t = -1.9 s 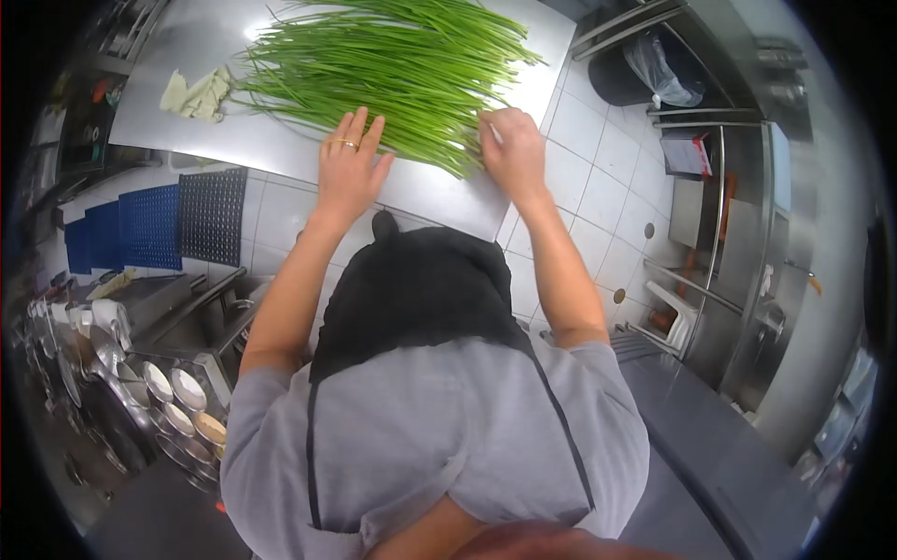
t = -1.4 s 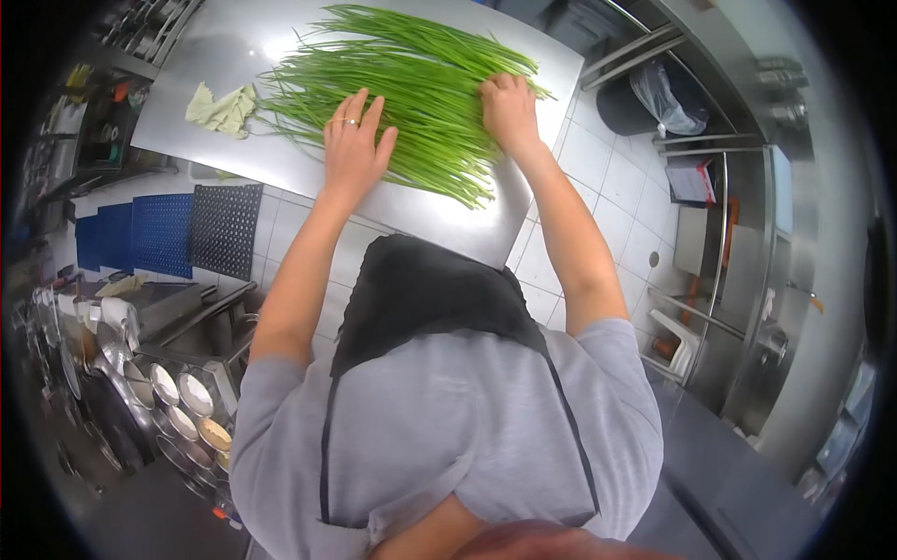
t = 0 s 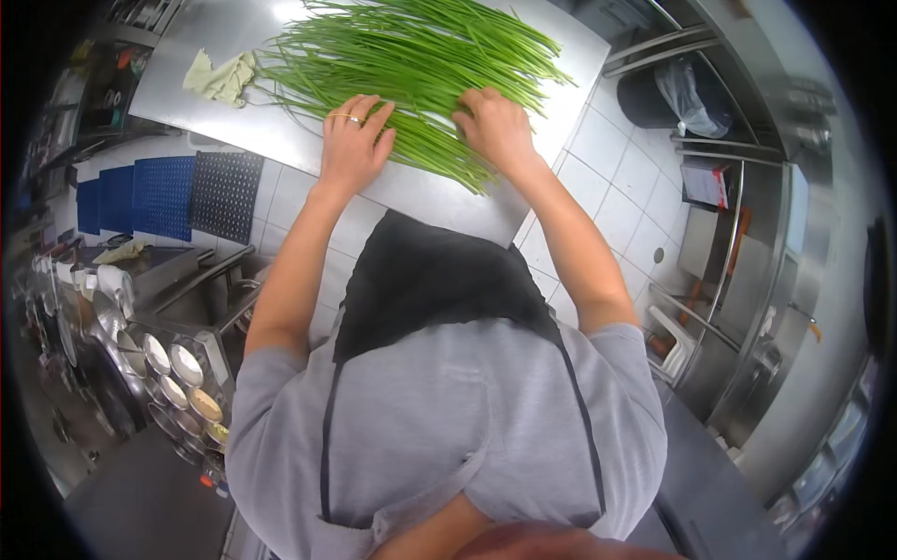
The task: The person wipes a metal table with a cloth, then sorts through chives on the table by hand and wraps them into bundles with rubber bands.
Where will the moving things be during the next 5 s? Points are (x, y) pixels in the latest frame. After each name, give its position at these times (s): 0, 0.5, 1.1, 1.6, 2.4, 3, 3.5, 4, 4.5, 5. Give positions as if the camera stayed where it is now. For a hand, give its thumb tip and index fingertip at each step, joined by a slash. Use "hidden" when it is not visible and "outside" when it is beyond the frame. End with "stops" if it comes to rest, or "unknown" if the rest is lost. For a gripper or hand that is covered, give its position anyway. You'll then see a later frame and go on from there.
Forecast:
small bunch of green chives: hidden (385, 135) (399, 152) (401, 157) (400, 161) (397, 165) (389, 168) stops
left hand: (388, 131)/(390, 109) (379, 147)/(379, 131) (416, 176)/(425, 157) (428, 188)/(436, 175) (433, 188)/(439, 179) (430, 196)/(436, 189) (428, 196)/(429, 190) (421, 192)/(425, 187) stops
right hand: (462, 117)/(467, 111) (474, 146)/(473, 143) (486, 166)/(486, 162) (483, 180)/(484, 179) (484, 179)/(486, 173) (469, 198)/(469, 194) (461, 197)/(462, 191) (454, 209)/(458, 206) (465, 205)/(472, 197) (457, 211)/(464, 210)

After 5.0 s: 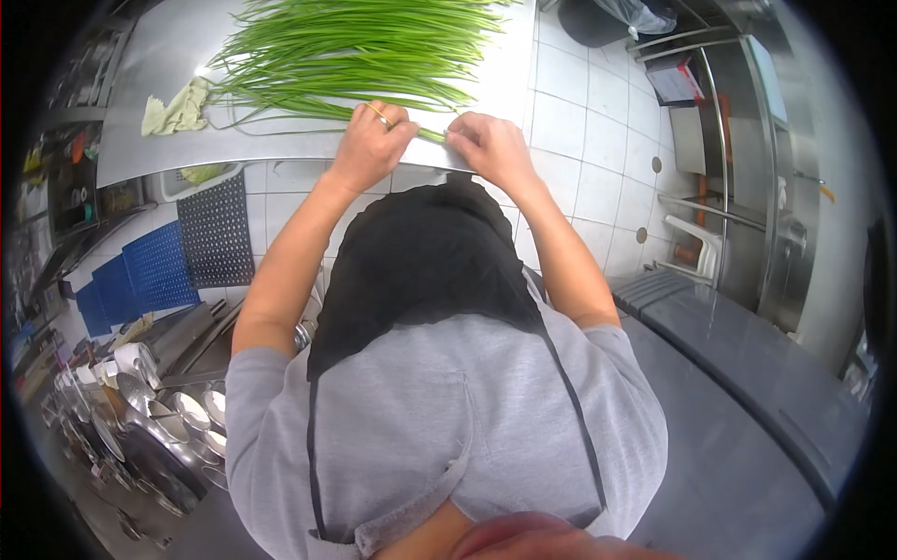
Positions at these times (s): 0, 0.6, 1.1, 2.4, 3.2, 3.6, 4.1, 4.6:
small bunch of green chives: (367, 122) (366, 122) (366, 123) (365, 123) (363, 118) (347, 114) (353, 121) (360, 120)
left hand: (407, 135)/(414, 128) (407, 133)/(419, 123) (412, 128)/(419, 120) (416, 127)/(420, 118) (400, 127)/(402, 111) (300, 130)/(293, 113) (389, 137)/(394, 113) (406, 127)/(420, 113)
right hand: (450, 143)/(457, 141) (468, 133)/(456, 128) (464, 127)/(461, 122) (463, 127)/(469, 122) (463, 137)/(463, 136) (450, 138)/(452, 135) (444, 133)/(451, 125) (450, 144)/(455, 144)

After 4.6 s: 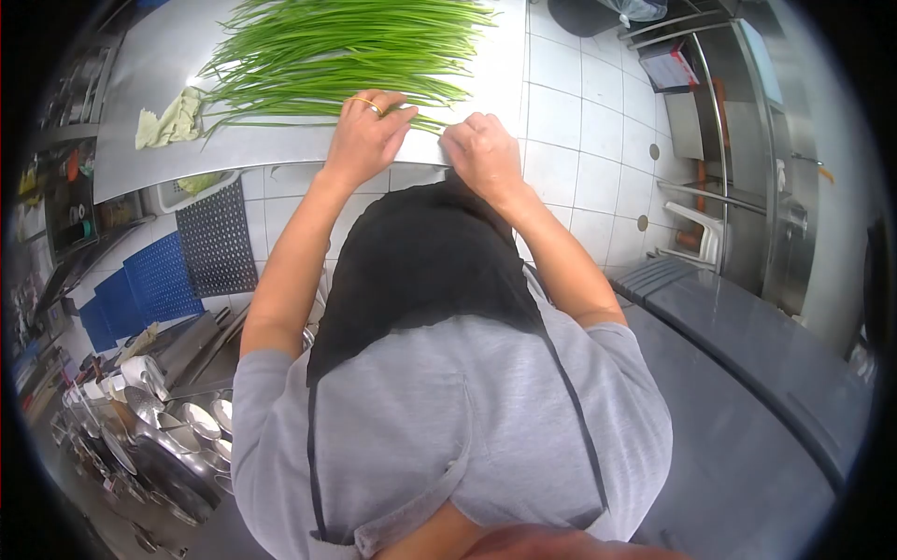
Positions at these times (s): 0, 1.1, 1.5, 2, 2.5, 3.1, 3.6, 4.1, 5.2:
right hand: (449, 140)/(454, 140) (454, 137)/(457, 132) (459, 108)/(459, 105) (458, 107)/(459, 101) (463, 121)/(462, 118) (449, 114)/(453, 110) (470, 122)/(458, 122) (438, 89)/(439, 87) (467, 87)/(467, 84)

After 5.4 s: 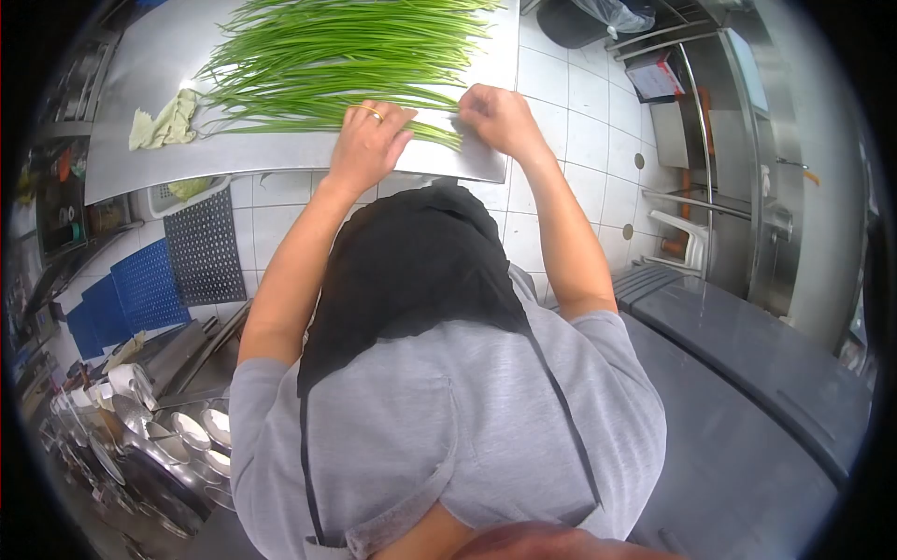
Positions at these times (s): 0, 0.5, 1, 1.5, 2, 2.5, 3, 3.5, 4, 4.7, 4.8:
small bunch of green chives: (350, 127) (352, 126) (349, 124) (345, 125) (347, 116) (344, 112) (351, 101) (357, 101) (345, 97) (342, 90) (342, 87)
left hand: (409, 133)/(414, 118) (409, 136)/(417, 124) (410, 134)/(414, 123) (409, 135)/(413, 123) (409, 134)/(416, 116) (408, 130)/(414, 116) (406, 111)/(412, 96) (404, 113)/(419, 89) (403, 103)/(410, 84) (407, 97)/(403, 90) (405, 90)/(405, 82)
right hand: (466, 114)/(463, 112) (450, 126)/(463, 124) (533, 123)/(529, 117) (454, 96)/(451, 89) (460, 109)/(459, 103) (456, 112)/(449, 111) (456, 108)/(456, 99) (462, 101)/(463, 102) (452, 72)/(453, 70) (455, 78)/(452, 76) (447, 76)/(444, 73)

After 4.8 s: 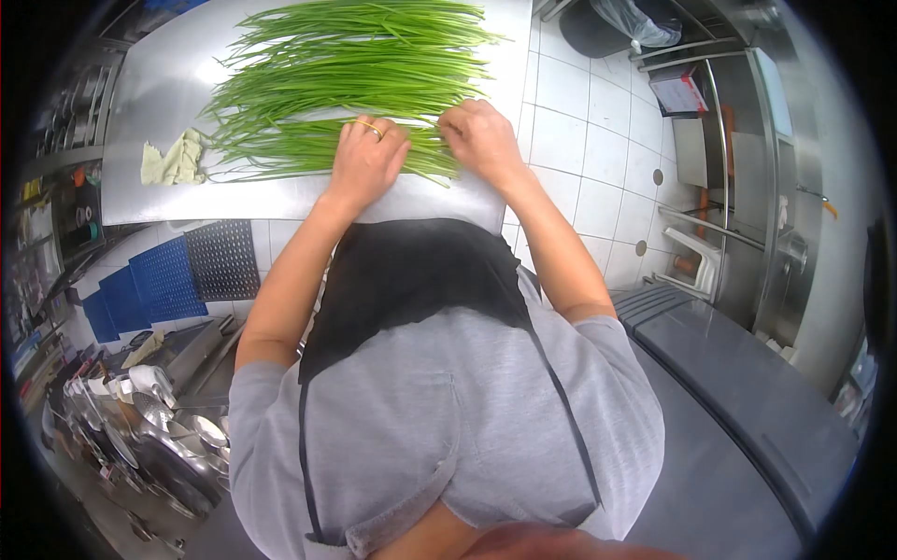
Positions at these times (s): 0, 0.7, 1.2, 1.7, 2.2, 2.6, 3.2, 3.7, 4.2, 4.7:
left hand: (403, 144)/(403, 136) (401, 143)/(408, 126) (395, 123)/(398, 115) (411, 130)/(413, 121) (411, 133)/(417, 126) (410, 131)/(413, 128) (410, 129)/(415, 123) (419, 111)/(424, 98) (414, 134)/(416, 128) (412, 118)/(415, 111)
right hand: (447, 128)/(444, 124) (457, 133)/(455, 130) (459, 126)/(459, 122) (454, 128)/(454, 123) (457, 124)/(458, 118) (450, 127)/(453, 126) (459, 138)/(459, 134) (454, 111)/(456, 110) stops

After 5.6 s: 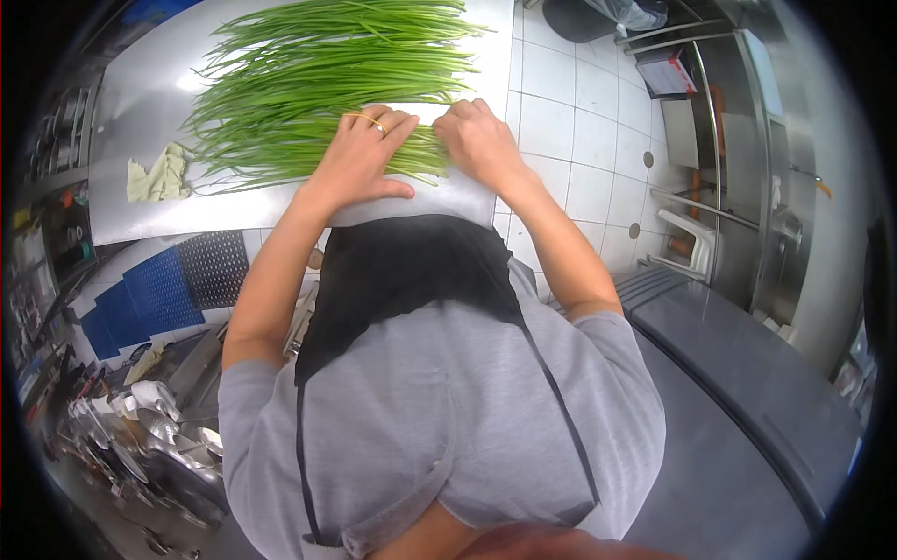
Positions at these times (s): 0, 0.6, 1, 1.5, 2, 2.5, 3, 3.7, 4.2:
left hand: (409, 173)/(415, 121) (417, 163)/(411, 121) (405, 130)/(403, 108) (361, 89)/(364, 78) (190, 121)/(192, 93) (255, 89)/(253, 63) (403, 131)/(410, 117) (389, 98)/(391, 81) (378, 85)/(378, 69)
right hand: (440, 139)/(444, 127) (449, 96)/(449, 87) (447, 94)/(442, 86) (456, 93)/(455, 90) (431, 143)/(426, 142) (453, 111)/(453, 112) (451, 128)/(451, 126) (450, 95)/(452, 95) (458, 96)/(456, 82)

